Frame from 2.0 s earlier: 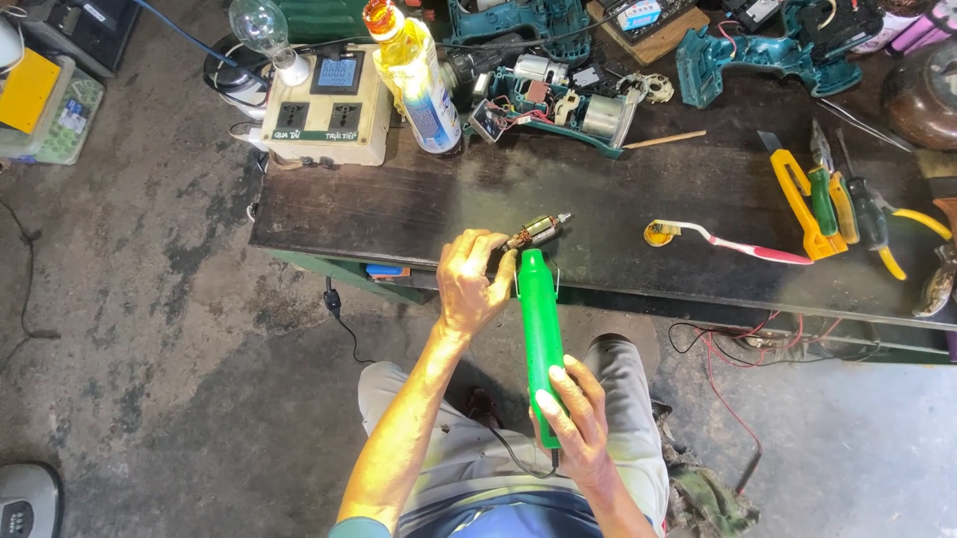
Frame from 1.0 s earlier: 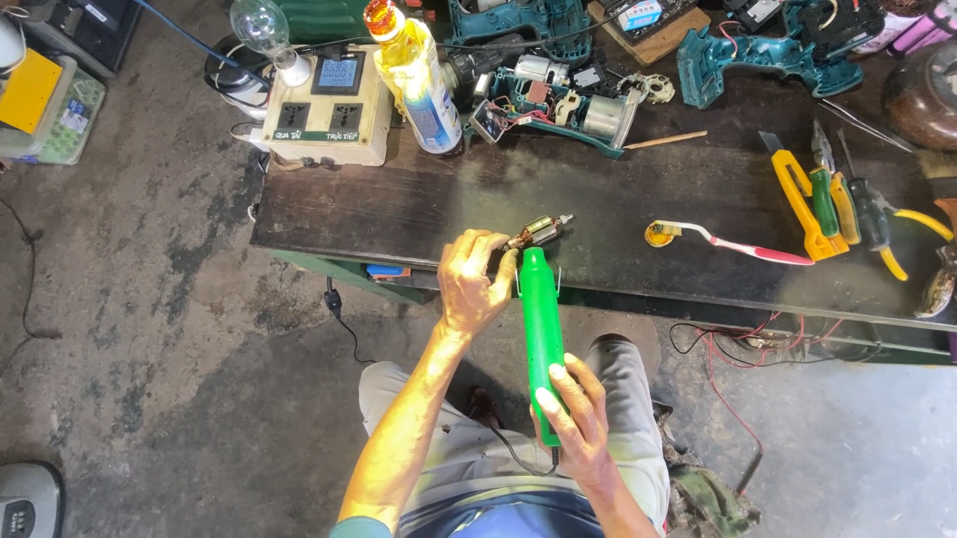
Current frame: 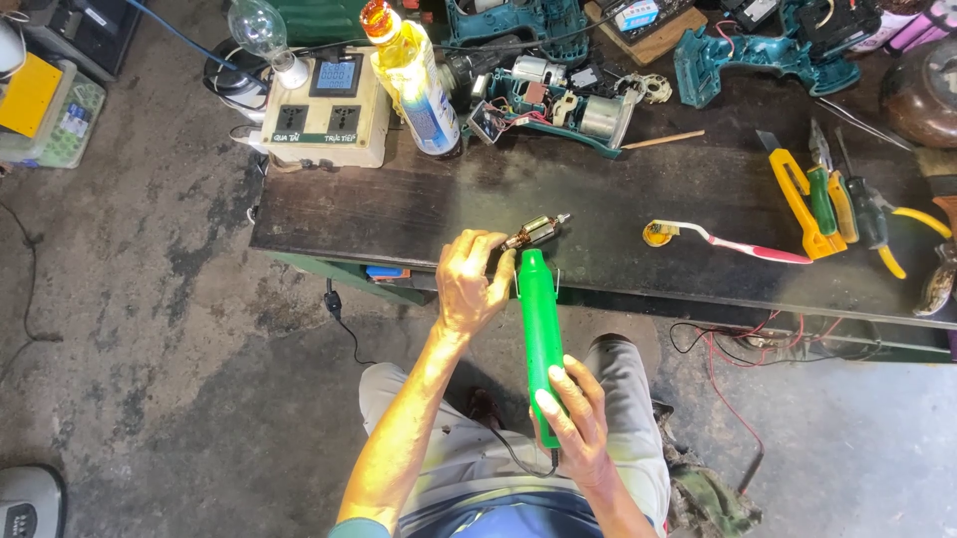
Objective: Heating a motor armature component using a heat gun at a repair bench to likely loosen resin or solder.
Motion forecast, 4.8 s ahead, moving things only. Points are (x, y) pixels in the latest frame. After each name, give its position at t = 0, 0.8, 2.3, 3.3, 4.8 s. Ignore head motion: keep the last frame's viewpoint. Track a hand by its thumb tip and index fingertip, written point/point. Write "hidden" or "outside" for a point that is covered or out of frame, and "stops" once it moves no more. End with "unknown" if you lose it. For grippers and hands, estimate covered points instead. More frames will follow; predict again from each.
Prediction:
green heat gun: (541, 348) (541, 346) (540, 349) (540, 349) (566, 358)
left hand: (509, 251)/(504, 240) (511, 253)/(504, 238) (508, 251)/(504, 241) (510, 251)/(503, 241) (489, 226)/(512, 211)
right hand: (533, 409)/(542, 396) (534, 408)/(542, 395) (533, 410)/(539, 398) (533, 410)/(539, 398) (565, 418)/(578, 407)

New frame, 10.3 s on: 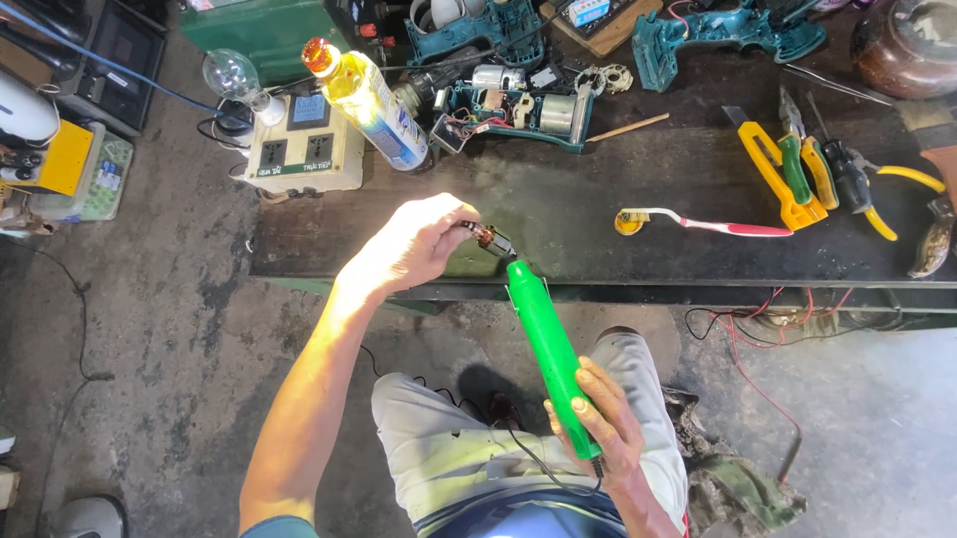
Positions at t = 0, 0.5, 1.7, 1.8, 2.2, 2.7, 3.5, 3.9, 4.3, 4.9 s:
green heat gun: (552, 359) (565, 368) (566, 365) (568, 364) (599, 352) (609, 332) (588, 339) (586, 337) stops
copper-wound motor armature: (493, 241) (511, 239) (520, 241) (519, 240) (514, 237) (508, 231) (514, 233) (518, 234) (513, 234) (508, 229)
left hand: (463, 232)/(476, 220) (504, 236)/(495, 227) (507, 234)/(512, 235) (497, 237)/(515, 235) (495, 230)/(512, 230) (496, 221)/(505, 213) (502, 221)/(514, 217) (505, 222)/(518, 216) (493, 219)/(505, 208) (488, 219)/(502, 208)
right hand: (553, 411)/(577, 403) (560, 429)/(596, 424) (561, 427)/(596, 415) (562, 426)/(598, 411) (596, 414)/(653, 389) (634, 383)/(665, 351) (616, 385)/(635, 361) (610, 383)/(630, 359) stops

